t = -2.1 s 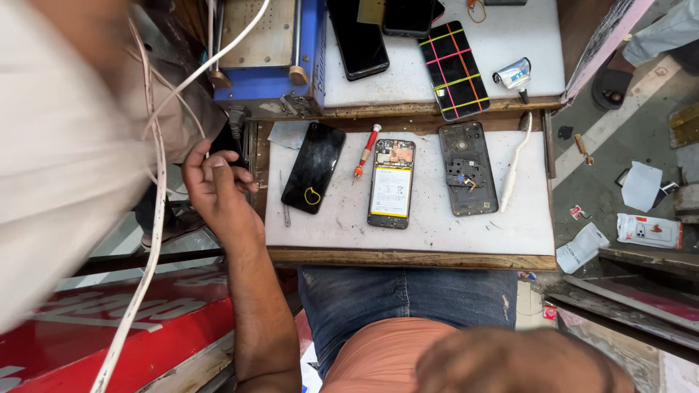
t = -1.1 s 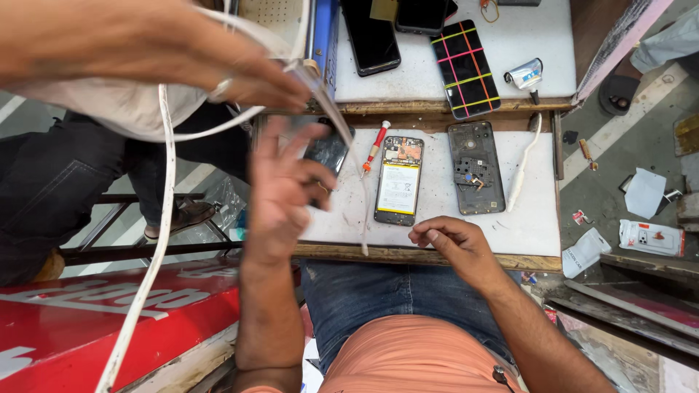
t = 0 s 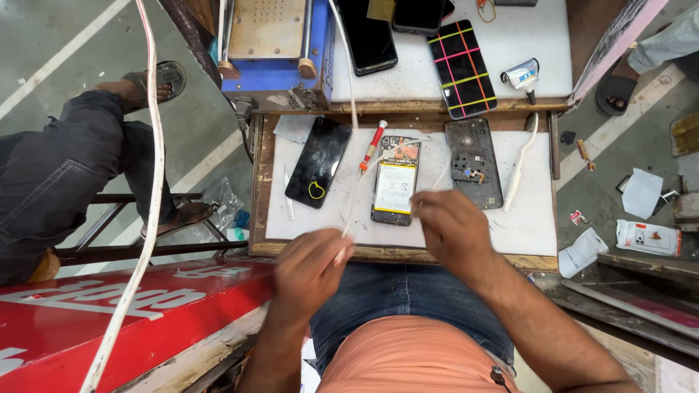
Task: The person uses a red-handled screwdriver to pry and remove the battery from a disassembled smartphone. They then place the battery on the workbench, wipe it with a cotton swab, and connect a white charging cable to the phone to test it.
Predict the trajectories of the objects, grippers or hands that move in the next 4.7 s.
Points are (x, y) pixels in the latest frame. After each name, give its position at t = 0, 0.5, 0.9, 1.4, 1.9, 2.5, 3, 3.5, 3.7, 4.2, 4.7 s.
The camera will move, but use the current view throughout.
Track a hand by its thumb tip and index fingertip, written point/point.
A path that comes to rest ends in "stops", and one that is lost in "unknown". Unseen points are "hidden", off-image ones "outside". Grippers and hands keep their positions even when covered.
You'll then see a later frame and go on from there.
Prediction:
opened smartphone with exposed yellow-edged battery: (395, 181) (395, 181) (395, 181) (398, 179) (412, 181) (436, 171) (438, 173) (400, 194) (376, 196) (363, 194) (365, 213)
white charging cable: (377, 159) (328, 178) (346, 154) (339, 159) (342, 176) (342, 178) (342, 175) (347, 162) (376, 131) (346, 134) (333, 148)
left hand: (351, 251)/(345, 241) (359, 269)/(366, 263) (390, 214)/(387, 207) (343, 204)/(344, 192) (393, 231)/(389, 219) (389, 228)/(386, 214) (384, 229)/(376, 207) (417, 224)/(403, 177) (362, 185)/(394, 172) (335, 182)/(382, 168) (325, 209)/(396, 197)
right hand: (423, 214)/(419, 213) (384, 249)/(374, 232) (431, 202)/(437, 169) (410, 191)/(397, 178) (434, 191)/(416, 187) (435, 195)/(436, 175) (431, 198)/(437, 179) (436, 219)/(406, 209) (461, 200)/(423, 197) (443, 205)/(427, 200) (369, 271)/(357, 261)

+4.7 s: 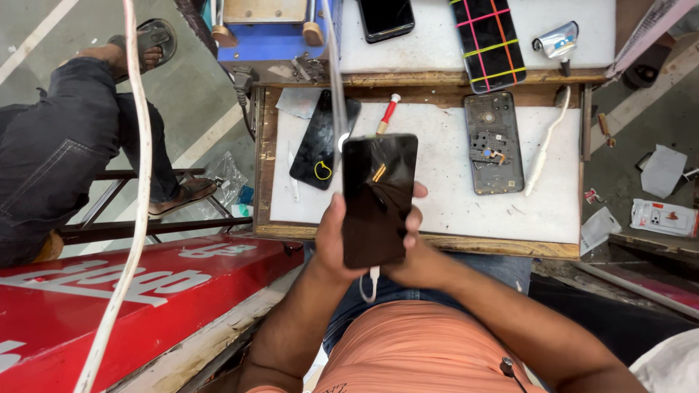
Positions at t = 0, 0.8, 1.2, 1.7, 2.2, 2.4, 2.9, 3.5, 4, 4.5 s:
opened smartphone with exposed yellow-edged battery: (378, 201) (453, 193) (483, 180) (519, 182) (457, 208) (455, 210) (454, 208) (473, 196) (491, 184) (492, 180)
white charging cable: (341, 126) (336, 156) (345, 136) (342, 144) (350, 154) (349, 154) (349, 155) (351, 153) stops
left hand: (333, 192)/(408, 178) (448, 238)/(436, 173) (413, 222)/(407, 205) (414, 229)/(418, 209) (445, 233)/(463, 210) (441, 236)/(464, 211) (441, 230)/(462, 209) (443, 251)/(446, 207) (412, 231)/(405, 224) (408, 223)/(413, 218)
right hand: (377, 252)/(364, 242) (452, 207)/(441, 186) (499, 184)/(489, 153) (541, 186)/(539, 140) (445, 240)/(440, 192) (445, 244)/(437, 209) (447, 239)/(439, 206) (484, 213)/(477, 171) (534, 170)/(508, 150) (534, 172)/(504, 157)

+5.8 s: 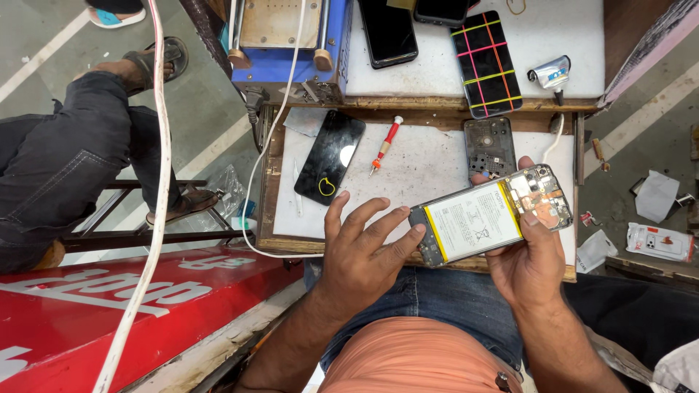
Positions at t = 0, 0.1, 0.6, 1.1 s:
opened smartphone with exposed yellow-edged battery: (490, 216) (490, 216) (468, 215) (426, 185)
left hand: (413, 245)/(423, 229) (410, 244)/(421, 229) (405, 238)/(414, 218) (400, 220)/(399, 208)
right hand: (527, 213)/(523, 161) (525, 211)/(521, 161) (501, 213)/(501, 165) (454, 194)/(449, 190)

